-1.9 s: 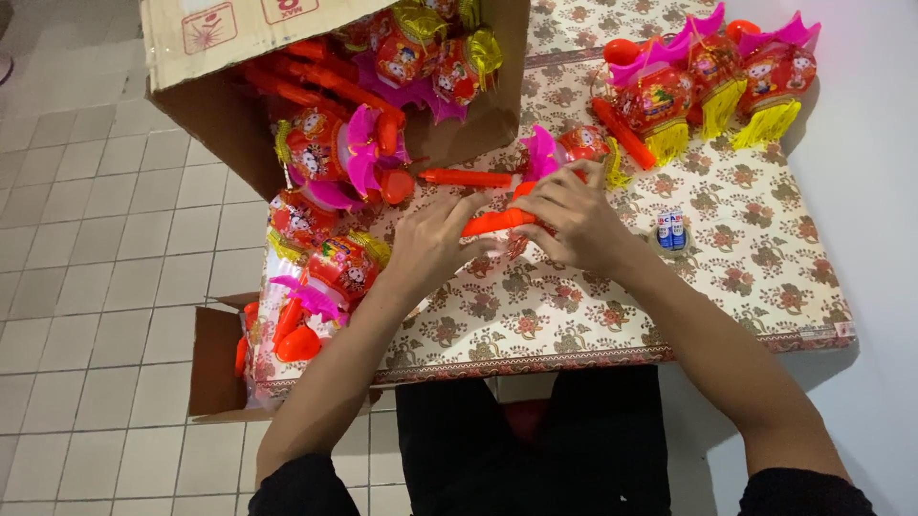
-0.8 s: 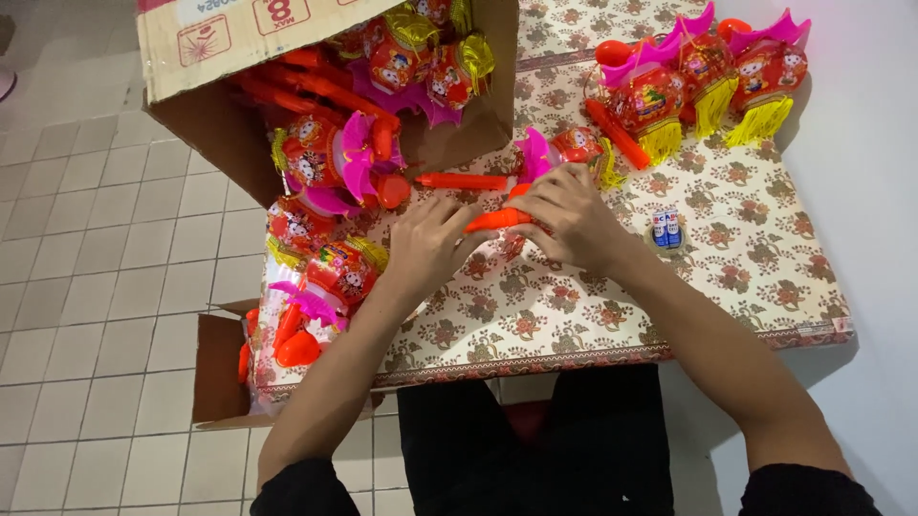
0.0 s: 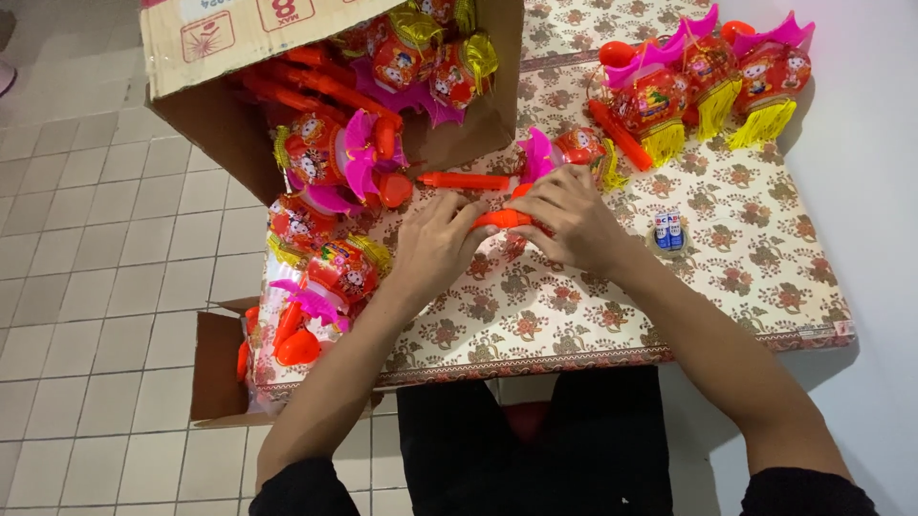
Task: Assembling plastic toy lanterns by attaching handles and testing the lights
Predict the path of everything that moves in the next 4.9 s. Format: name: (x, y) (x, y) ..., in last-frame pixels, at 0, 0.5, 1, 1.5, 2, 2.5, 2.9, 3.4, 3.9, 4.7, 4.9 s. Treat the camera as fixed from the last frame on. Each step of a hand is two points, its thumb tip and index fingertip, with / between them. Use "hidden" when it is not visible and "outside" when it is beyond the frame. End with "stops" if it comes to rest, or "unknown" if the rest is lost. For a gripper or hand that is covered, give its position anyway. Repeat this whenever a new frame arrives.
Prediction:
orange plastic lantern handle: (482, 221) (482, 221) (465, 217) (491, 239) (500, 244) (505, 252) (501, 254) (503, 250) (482, 214) (482, 215) (489, 220)
small orange handle cap: (519, 218) (527, 217) (506, 238) (505, 249) (505, 249) (505, 249) (505, 249) (505, 249) (505, 249) (531, 200) (527, 211)
blue and white battery: (663, 231) (663, 231) (663, 231) (663, 231) (670, 240) (551, 245) (523, 247) (547, 236) (495, 207) (507, 208) (509, 217)
blue and white battery: (676, 229) (676, 229) (676, 229) (676, 229) (684, 242) (563, 260) (535, 257) (566, 235) (537, 204) hidden hidden
left hand: (494, 226)/(485, 211) (491, 232)/(485, 213) (494, 221)/(470, 198) (516, 246)/(497, 235) (523, 255)/(507, 241) (522, 264)/(512, 244) (519, 263)/(513, 242) (523, 264)/(512, 240) (493, 222)/(493, 193) (496, 228)/(492, 197) (501, 232)/(498, 208)
right hand: (510, 232)/(510, 207) (514, 229)/(514, 206) (504, 240)/(509, 219) (658, 212)/(662, 191) (662, 227)/(668, 208) (556, 251)/(566, 226) (528, 249)/(536, 225) (550, 239)/(569, 223) (521, 202)/(515, 203) (526, 211)/(523, 189) (522, 220)/(520, 203)

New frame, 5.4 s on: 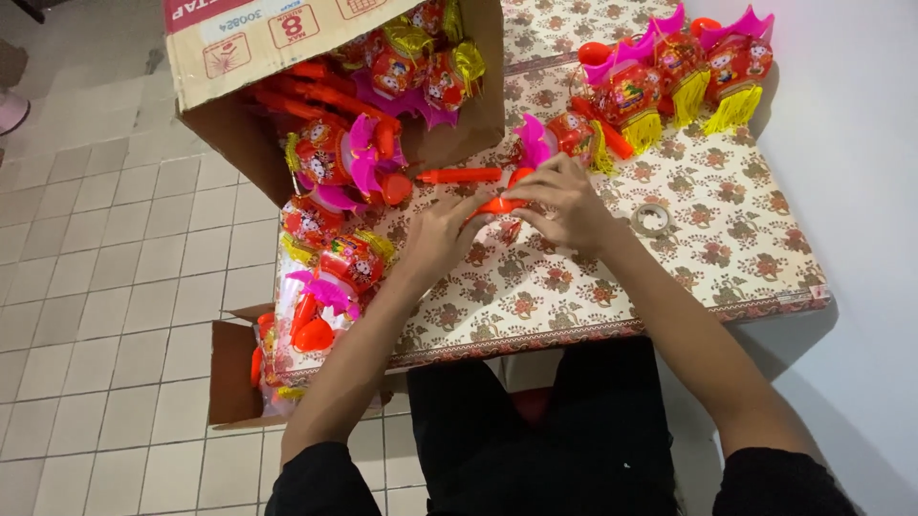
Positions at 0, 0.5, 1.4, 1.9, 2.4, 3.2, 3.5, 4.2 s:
left hand: (492, 215)/(492, 198) (495, 228)/(487, 216) (481, 214)/(471, 204) (477, 206)/(471, 202) (482, 215)/(475, 198) (488, 214)/(476, 198) (483, 207)/(472, 207) (482, 215)/(477, 214)

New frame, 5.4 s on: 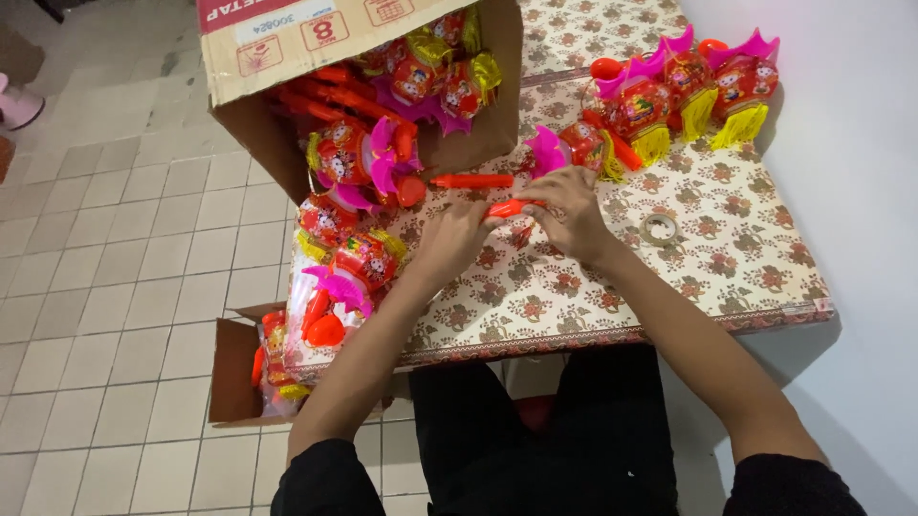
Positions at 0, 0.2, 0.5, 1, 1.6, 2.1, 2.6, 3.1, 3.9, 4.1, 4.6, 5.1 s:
red toy lantern with pink top and yellow tassel: (574, 148) (574, 148) (574, 148) (571, 156) (554, 167) (535, 193) (533, 193) (533, 194) (559, 158) (561, 151) stops
orange plastic lantern handle: (498, 209) (493, 213) (497, 212) (474, 188) (474, 175) (473, 176) (479, 179) (482, 179) (487, 215) (488, 212) (496, 215) (497, 216)
small orange handle cap: (522, 205) (520, 207) (523, 208) (498, 177) (481, 153) (477, 157) (485, 162) (488, 163) (513, 209) stops
left hand: (501, 222)/(490, 212) (500, 224)/(487, 212) (501, 222)/(489, 206) (478, 197)/(466, 186) (472, 194)/(479, 170) (464, 195)/(485, 191) (468, 191)/(493, 190) (474, 195)/(492, 186) (488, 229)/(488, 210) (485, 225)/(488, 206) (494, 222)/(499, 208) (485, 224)/(482, 222)
right hand: (521, 207)/(518, 197) (518, 211)/(518, 199) (518, 207)/(520, 199) (601, 167)/(585, 121) (552, 176)/(563, 150) (557, 188)/(555, 206) (549, 191)/(570, 214) (551, 201)/(549, 188) (575, 187)/(565, 134) (576, 183)/(563, 137) (507, 218)/(513, 208) (506, 226)/(507, 202)

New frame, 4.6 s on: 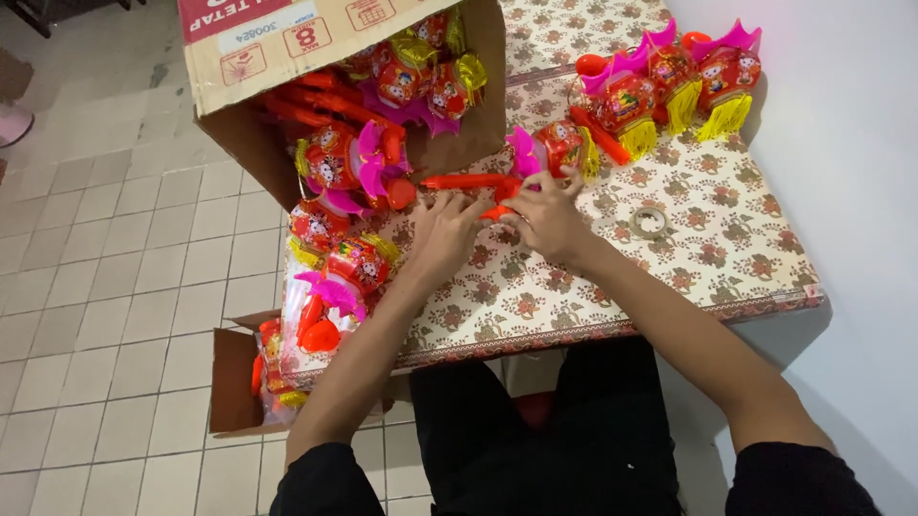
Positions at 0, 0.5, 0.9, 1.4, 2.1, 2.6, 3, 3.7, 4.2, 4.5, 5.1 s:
left hand: (486, 221)/(491, 206) (478, 223)/(474, 221) (489, 223)/(480, 207) (483, 217)/(476, 204) (487, 218)/(481, 208) (494, 223)/(482, 206) (500, 236)/(486, 206) (491, 230)/(481, 205) (483, 219)/(479, 212) (489, 229)/(482, 211) (485, 211)/(483, 201)

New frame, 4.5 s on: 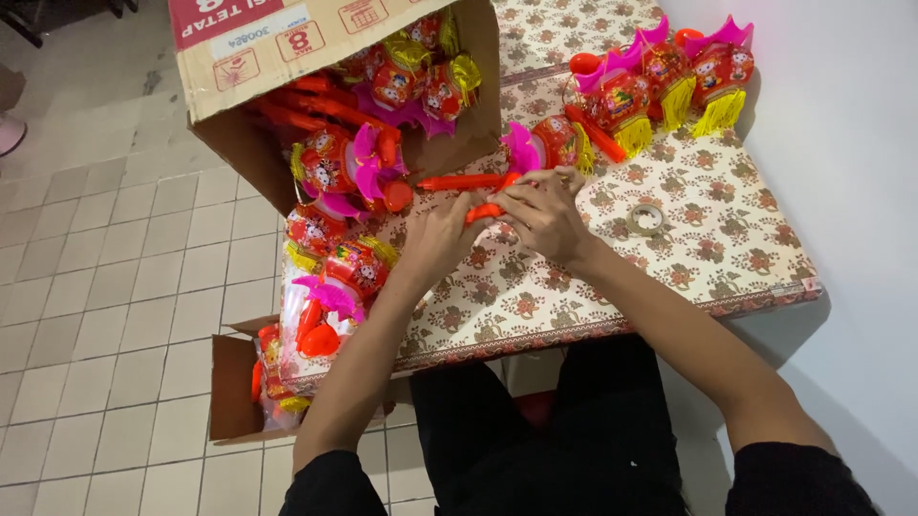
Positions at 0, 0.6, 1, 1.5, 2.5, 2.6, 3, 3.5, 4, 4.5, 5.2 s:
blue and white battery: hidden hidden hidden hidden hidden (519, 229) (631, 172) (640, 216) stops
blue and white battery: hidden (493, 205) (508, 190) (650, 206) (649, 214) stops
left hand: (487, 227)/(479, 210) (482, 209)/(480, 200) (483, 213)/(482, 203) (489, 218)/(489, 206) (505, 229)/(508, 230) (500, 227)/(505, 226) (480, 205)/(474, 197) (491, 210)/(477, 203) (484, 209)/(477, 199) (485, 213)/(484, 196) (485, 224)/(491, 212)
right hand: (495, 214)/(494, 196) (491, 227)/(499, 207) (517, 186)/(515, 178) (651, 193)/(653, 197) (517, 236)/(502, 232) (519, 231)/(505, 227) (625, 144)/(637, 174) (614, 207)/(634, 195) (564, 192)/(570, 194) (503, 215)/(501, 200) (501, 220)/(500, 203)

